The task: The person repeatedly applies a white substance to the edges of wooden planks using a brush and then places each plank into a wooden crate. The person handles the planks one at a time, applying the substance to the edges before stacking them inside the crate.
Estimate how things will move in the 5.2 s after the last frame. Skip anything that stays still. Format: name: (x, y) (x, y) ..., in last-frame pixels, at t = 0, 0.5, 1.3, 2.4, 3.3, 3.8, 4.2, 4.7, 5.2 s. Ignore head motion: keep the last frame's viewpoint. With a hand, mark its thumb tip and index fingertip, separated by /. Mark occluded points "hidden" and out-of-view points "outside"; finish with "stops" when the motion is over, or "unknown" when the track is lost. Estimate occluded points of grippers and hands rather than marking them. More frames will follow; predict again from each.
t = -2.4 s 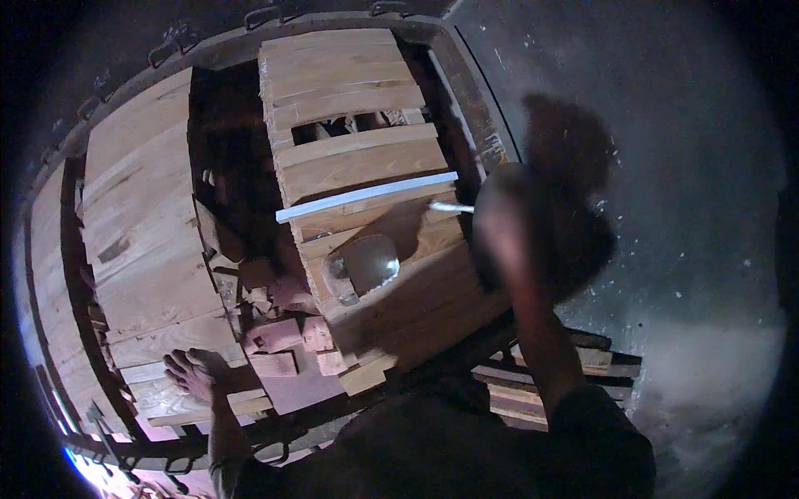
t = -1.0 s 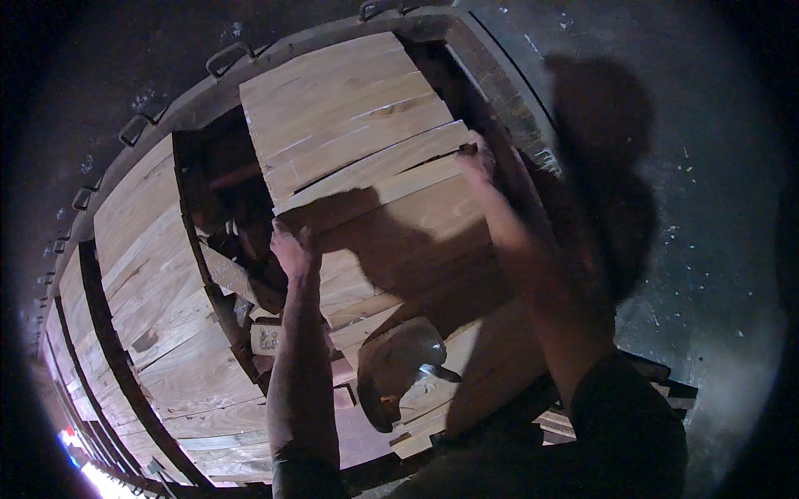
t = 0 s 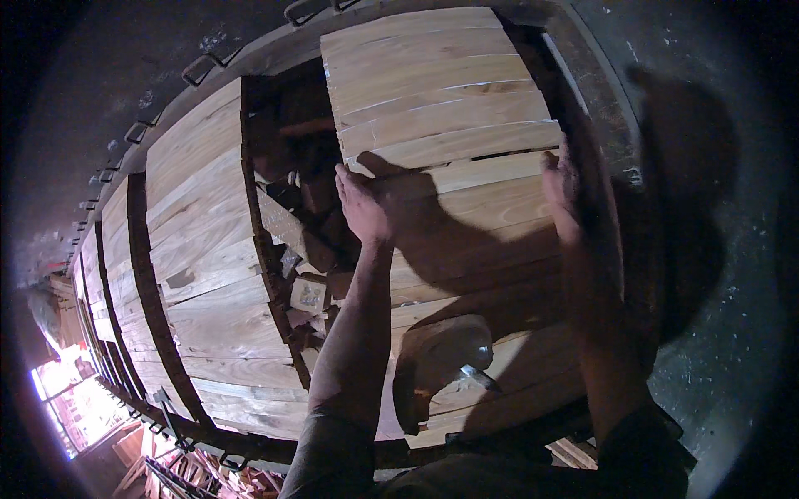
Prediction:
glue brush: (479, 377) (479, 377) (479, 377) (479, 388) (512, 345) (463, 266) (388, 268) (486, 258) (565, 259)
narrow light wooden plank: (454, 175) (456, 174) (466, 250) (465, 239) stops
left hand: (383, 192)/(338, 165) (374, 197)/(325, 171) (363, 263)/(342, 245) (380, 431)/(370, 423) (373, 441)/(362, 434) stops
right hand: (548, 153)/(567, 130) (548, 154)/(574, 133) (565, 250)/(561, 231) (499, 396)/(491, 382) (548, 326)/(539, 326) (504, 255)/(496, 252) (397, 255)/(399, 246) (509, 247)/(509, 237) (590, 253)/(585, 243)

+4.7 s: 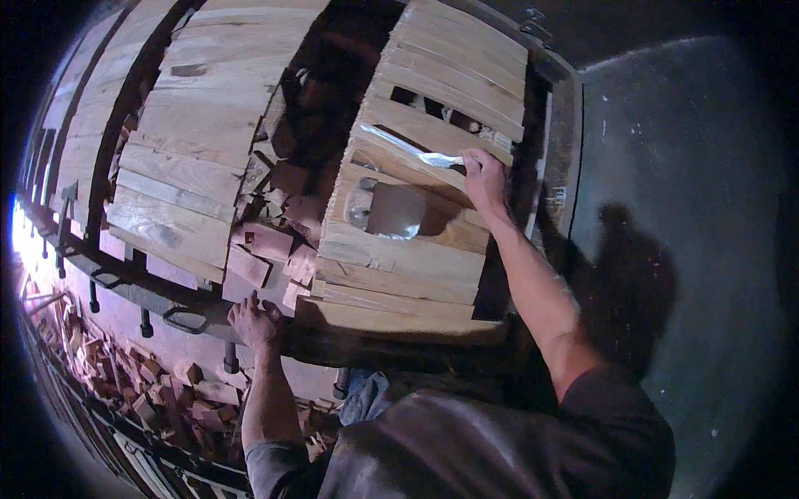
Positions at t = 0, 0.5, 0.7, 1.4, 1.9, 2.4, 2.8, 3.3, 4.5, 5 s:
glue brush: (447, 160) (496, 194) (508, 205) (507, 207) (431, 155) (374, 117) (407, 133) (417, 146) (509, 215) (521, 217)
right hand: (468, 156)/(469, 155) (515, 196)/(514, 190) (527, 209)/(525, 203) (531, 208)/(531, 207) (450, 154)/(450, 154) (391, 104)/(394, 110) (425, 129)/(425, 126) (432, 146)/(432, 140) (528, 222)/(527, 214) (535, 229)/(534, 221)

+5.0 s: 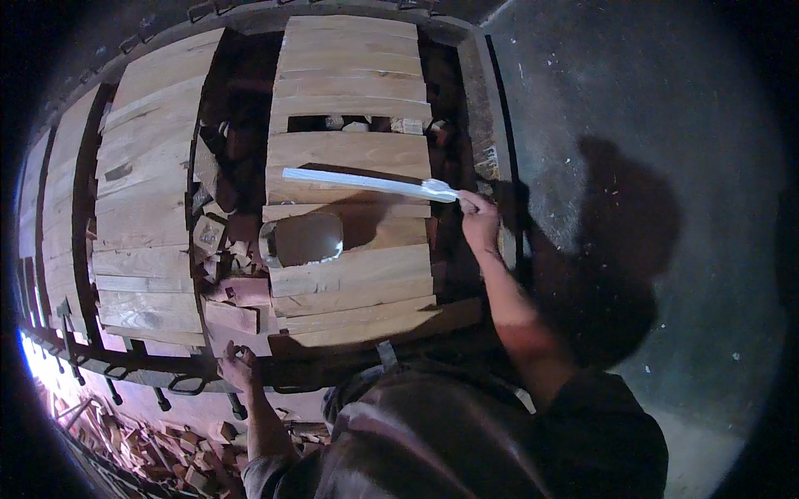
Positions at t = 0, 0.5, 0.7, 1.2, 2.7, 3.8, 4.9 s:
glue brush: (449, 193) (431, 201) (344, 246) (342, 231) stops
narrow light wooden plank: (368, 185) (368, 185) (368, 185) (368, 185) (346, 127) (347, 130) (348, 123)
left hand: (243, 351)/(232, 344) (230, 318)/(222, 314) (226, 280)/(223, 271) (263, 202)/(262, 185) (259, 136)/(255, 123) (267, 136)/(269, 128) (259, 150)/(249, 136)
right hand: (467, 200)/(464, 193) (446, 220)/(443, 211) (368, 255)/(360, 242) (454, 227)/(458, 217) (411, 142)/(416, 139) (423, 145)/(431, 141) (426, 158)/(434, 155)

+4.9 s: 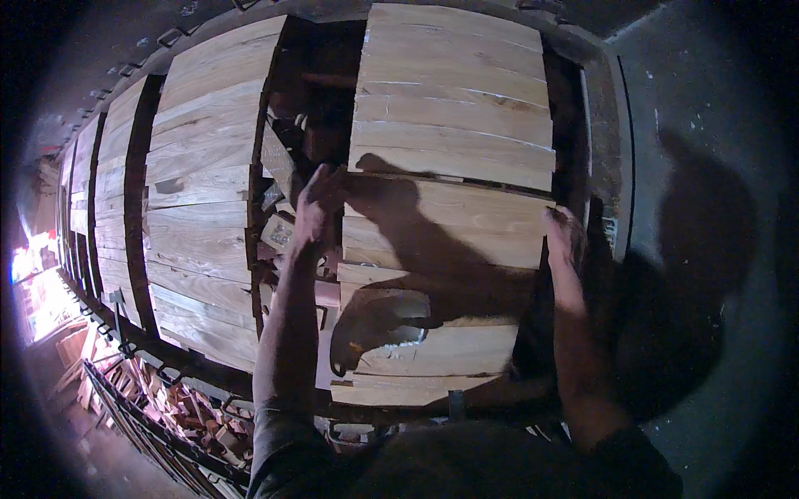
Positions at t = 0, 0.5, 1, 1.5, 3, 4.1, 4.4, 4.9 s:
glue brush: (423, 324) (423, 324) (423, 324) (423, 324) (446, 333) (393, 234) (381, 251) (456, 262)
wide light wooden plank: (447, 207) (450, 255) (450, 260) (454, 262) (442, 260) stops
left hand: (340, 194)/(328, 166) (319, 253)/(320, 233) (326, 270)/(333, 253) (327, 273)/(330, 252) (341, 391)/(330, 373) (349, 397)/(347, 397) (347, 399)/(343, 398) (341, 399)/(340, 395)
right hand: (542, 212)/(551, 209) (541, 288)/(552, 269) (549, 275)/(556, 264) (551, 259)/(557, 245) (460, 322)/(453, 324) (422, 225)/(426, 217) (403, 242)/(407, 234) (482, 252)/(482, 247)

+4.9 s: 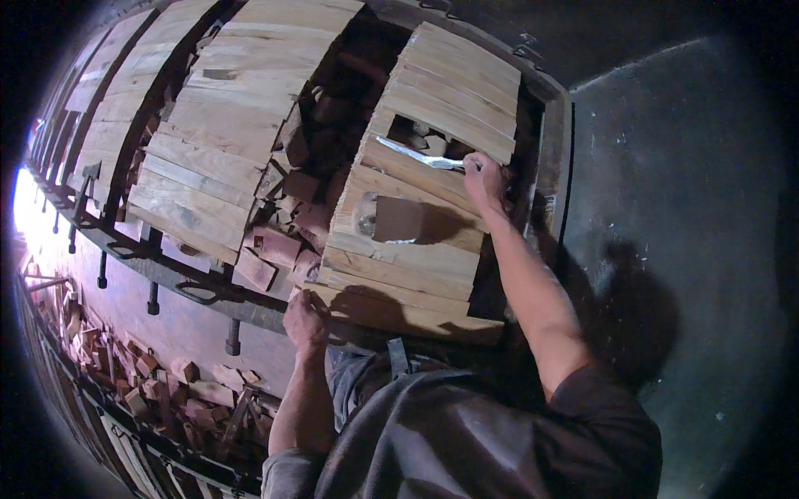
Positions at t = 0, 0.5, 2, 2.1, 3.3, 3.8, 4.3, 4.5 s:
glue brush: (449, 163) (486, 186) (506, 198) (501, 195) (438, 162) (535, 230) (492, 185) (430, 151)
right hand: (468, 160)/(467, 159) (501, 185)/(501, 185) (527, 212)/(527, 198) (523, 209)/(522, 195) (454, 171)/(456, 162) (545, 239)/(548, 232) (501, 195)/(505, 189) (441, 161)/(443, 153)

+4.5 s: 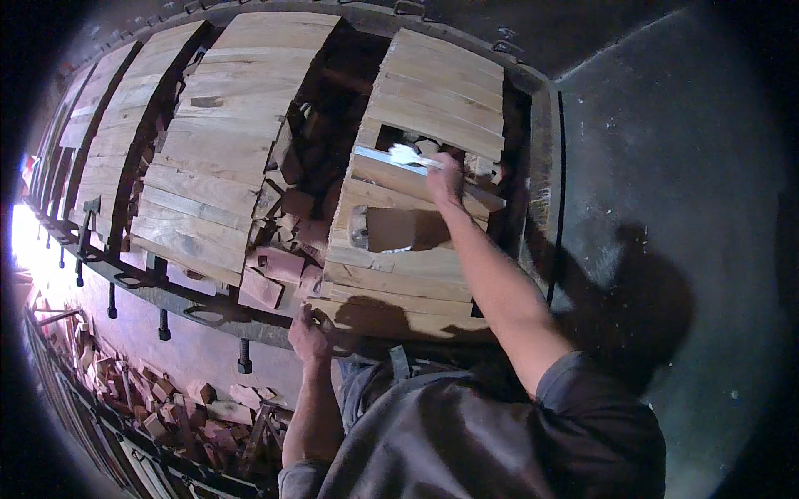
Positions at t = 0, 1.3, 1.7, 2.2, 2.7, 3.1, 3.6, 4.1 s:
glue brush: (416, 157) (416, 249) stops
wide light wooden plank: (423, 182) (421, 187) (437, 172) (428, 159) stops
left hand: (320, 319)/(312, 310) (333, 196)/(325, 177) (362, 160)/(351, 145) (359, 139)/(352, 129) (354, 140)/(343, 135) (356, 139)/(343, 134) (356, 146)/(346, 132) (348, 160)/(334, 148)
right hand: (428, 166)/(430, 158) (477, 223)/(487, 215) (493, 207)/(494, 209) (481, 188)/(490, 189) (484, 195)/(488, 189) (491, 199)/(494, 193) (492, 192)/(495, 183) (491, 211)/(492, 210)

